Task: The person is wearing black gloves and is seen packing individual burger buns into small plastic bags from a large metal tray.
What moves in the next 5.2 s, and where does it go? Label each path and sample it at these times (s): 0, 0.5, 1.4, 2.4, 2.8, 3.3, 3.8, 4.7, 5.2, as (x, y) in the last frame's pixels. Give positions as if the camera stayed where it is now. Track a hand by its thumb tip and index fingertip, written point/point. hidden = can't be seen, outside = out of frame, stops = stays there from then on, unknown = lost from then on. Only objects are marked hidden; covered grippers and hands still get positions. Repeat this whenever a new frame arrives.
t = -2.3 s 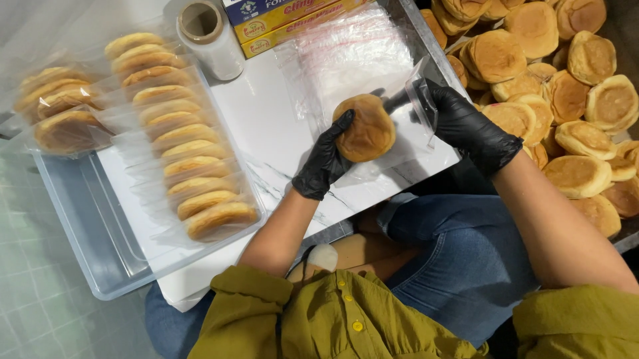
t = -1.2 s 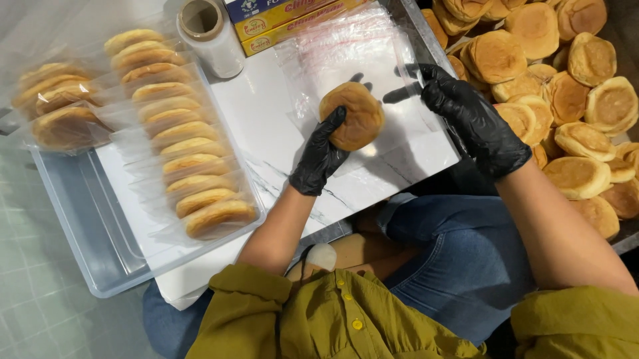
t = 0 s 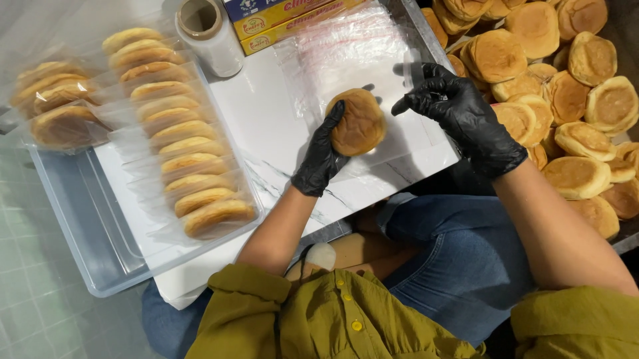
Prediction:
burger bun in a clear plastic bag: (356, 122) (339, 110) (339, 101) (363, 95) (382, 93) (375, 112) (368, 107) (366, 100) (366, 99)
left hand: (340, 108)/(359, 101) (309, 89)/(326, 88) (301, 85)/(324, 72) (318, 94)/(324, 61) (295, 89)/(343, 63) (354, 91)/(357, 80) (348, 84)/(353, 74) (329, 104)/(330, 82) (334, 95)/(334, 82)
right hand: (406, 104)/(399, 94) (395, 120)/(396, 106) (370, 98)/(380, 94) (415, 67)/(385, 65) (444, 52)/(406, 55) (405, 71)/(396, 79) (410, 69)/(408, 70) (418, 75)/(407, 68) (420, 74)/(410, 69)

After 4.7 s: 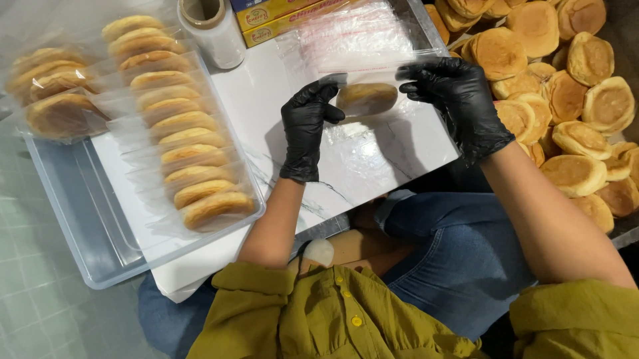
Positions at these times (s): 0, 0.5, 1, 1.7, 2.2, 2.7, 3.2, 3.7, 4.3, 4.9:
burger bun in a clear plastic bag: (366, 99) (366, 98) (366, 99) (373, 105) (372, 103) (372, 101) (368, 106) (376, 115) (385, 121) (381, 106)
left hand: (328, 103)/(330, 80) (334, 93)/(335, 80) (328, 97)/(328, 83) (325, 106)/(331, 78) (336, 100)/(337, 89) (344, 98)/(345, 87) (336, 97)/(328, 65) (330, 93)/(327, 93) (328, 89)/(331, 92) (375, 146)/(375, 118)
right hand: (419, 75)/(408, 67) (421, 73)/(411, 68) (421, 72)/(410, 72) (427, 76)/(430, 59) (427, 87)/(412, 73) (408, 93)/(407, 82) (408, 87)/(410, 78) (414, 78)/(417, 79) (418, 76)/(411, 81) (428, 72)/(419, 78)

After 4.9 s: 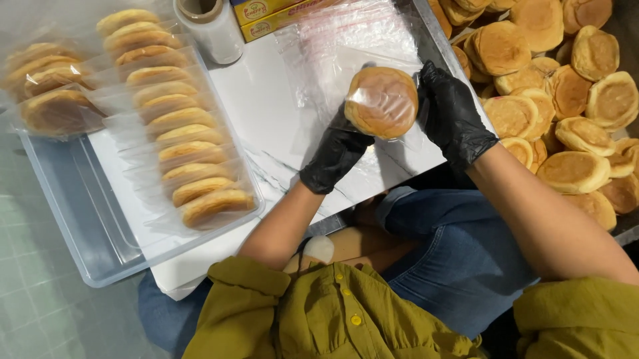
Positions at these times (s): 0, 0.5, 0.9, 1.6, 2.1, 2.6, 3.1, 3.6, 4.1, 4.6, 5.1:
burger bun in a clear plastic bag: (381, 102) (367, 103) (358, 98) (365, 101) (376, 110) (380, 109) (382, 108) (385, 109) (378, 139) (317, 173) (1, 196)
left hand: (376, 143)/(376, 114) (358, 108)/(357, 86) (347, 109)/(349, 88) (352, 114)/(351, 90) (363, 109)/(359, 88) (335, 87)/(340, 68) (329, 82)/(341, 69) (382, 120)/(379, 87) (370, 144)/(363, 109) (284, 169)/(294, 133) outside
right hand: (430, 67)/(421, 73) (416, 72)/(416, 84) (420, 72)/(414, 72) (423, 70)/(416, 65) (383, 115)/(395, 88) (386, 112)/(399, 87) (389, 111)/(404, 85) (385, 130)/(392, 98) (372, 156)/(365, 131) (371, 210)/(347, 154) (416, 180)/(406, 116)

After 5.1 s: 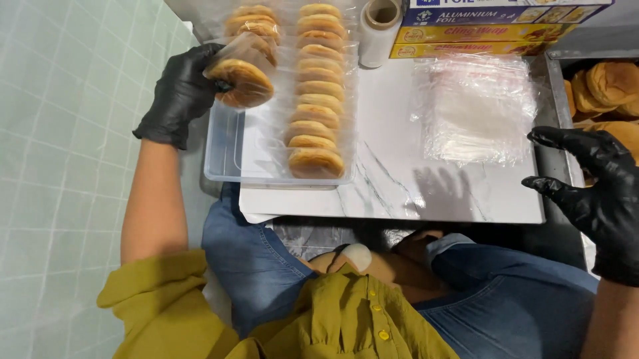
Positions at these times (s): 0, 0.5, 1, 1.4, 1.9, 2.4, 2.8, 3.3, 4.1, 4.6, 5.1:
burger bun in a clear plastic bag: (241, 82) (245, 82) (249, 85) (250, 84) (254, 79) (252, 71) stops
left hand: (224, 90)/(225, 50) (226, 79)/(233, 59) (231, 84)/(237, 72) (238, 87)/(251, 57) (248, 63)/(252, 74) (242, 58)/(244, 49) (232, 63)/(225, 33) (234, 54)/(219, 59) (321, 116)/(326, 112) (487, 119)/(488, 90) (471, 110)/(480, 86)
right hand: (525, 190)/(540, 135) (529, 185)/(534, 138) (523, 194)/(520, 150) (522, 196)/(516, 156) (515, 199)/(513, 157) (519, 200)/(513, 160) (519, 201)/(513, 161) (521, 207)/(512, 164) (524, 205)/(513, 172) (544, 205)/(515, 173) (512, 163)/(507, 146)

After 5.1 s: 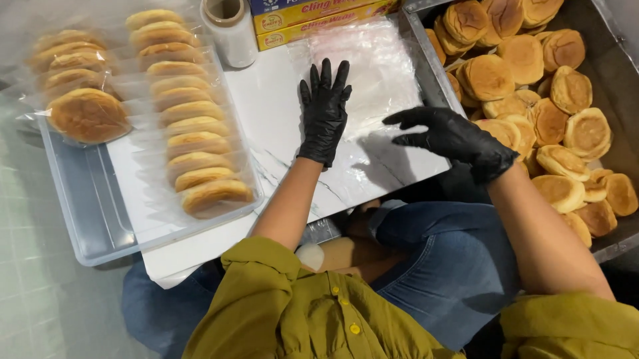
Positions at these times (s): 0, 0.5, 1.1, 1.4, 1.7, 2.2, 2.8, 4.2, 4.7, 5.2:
empty clear plastic bag: (367, 85) (387, 89) (369, 126) (374, 128) (377, 132) (380, 125) (368, 121) (376, 105) (383, 109) (368, 126)
left hand: (347, 91)/(345, 65) (377, 98)/(381, 69) (364, 99)/(350, 72) (363, 98)/(356, 99) (368, 100)/(359, 100) (368, 101)/(359, 95) (355, 104)/(359, 100) (348, 83)/(353, 64) (372, 120)/(380, 113) (360, 93)/(365, 75)
right hand: (398, 144)/(389, 124) (419, 80)/(423, 67) (378, 97)/(383, 91) (398, 89)/(403, 86) (400, 88)/(403, 89) (395, 89)/(402, 80) (359, 140)/(369, 83) (419, 90)/(413, 78) (429, 78)/(433, 69) (404, 99)/(401, 83)

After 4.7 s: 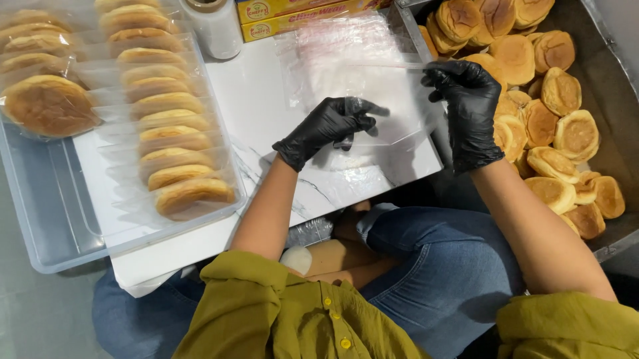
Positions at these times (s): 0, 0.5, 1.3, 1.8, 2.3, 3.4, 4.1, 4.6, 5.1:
empty clear plastic bag: (384, 110) (367, 128) (379, 136) (368, 128) (372, 127) (373, 150) (372, 147) (366, 129) (365, 127)
golden burger bun: (561, 91) (561, 91) (561, 91) (561, 91) (561, 91) (561, 91) (561, 91) (557, 87) (573, 80)
left hand: (372, 122)/(382, 114) (361, 92)/(366, 73) (362, 95)/(349, 109) (358, 86)/(352, 113) (349, 80)/(351, 70) (365, 110)/(370, 107) (360, 108)/(354, 106) (347, 86)/(341, 80) (345, 93)/(342, 84)
right hand: (434, 78)/(438, 69) (406, 100)/(404, 84) (404, 87)/(410, 90) (405, 92)/(412, 91) (414, 90)/(417, 90) (417, 117)/(406, 120) (546, 25)/(549, 14) (545, 86)/(586, 74) (563, 81)/(578, 80)

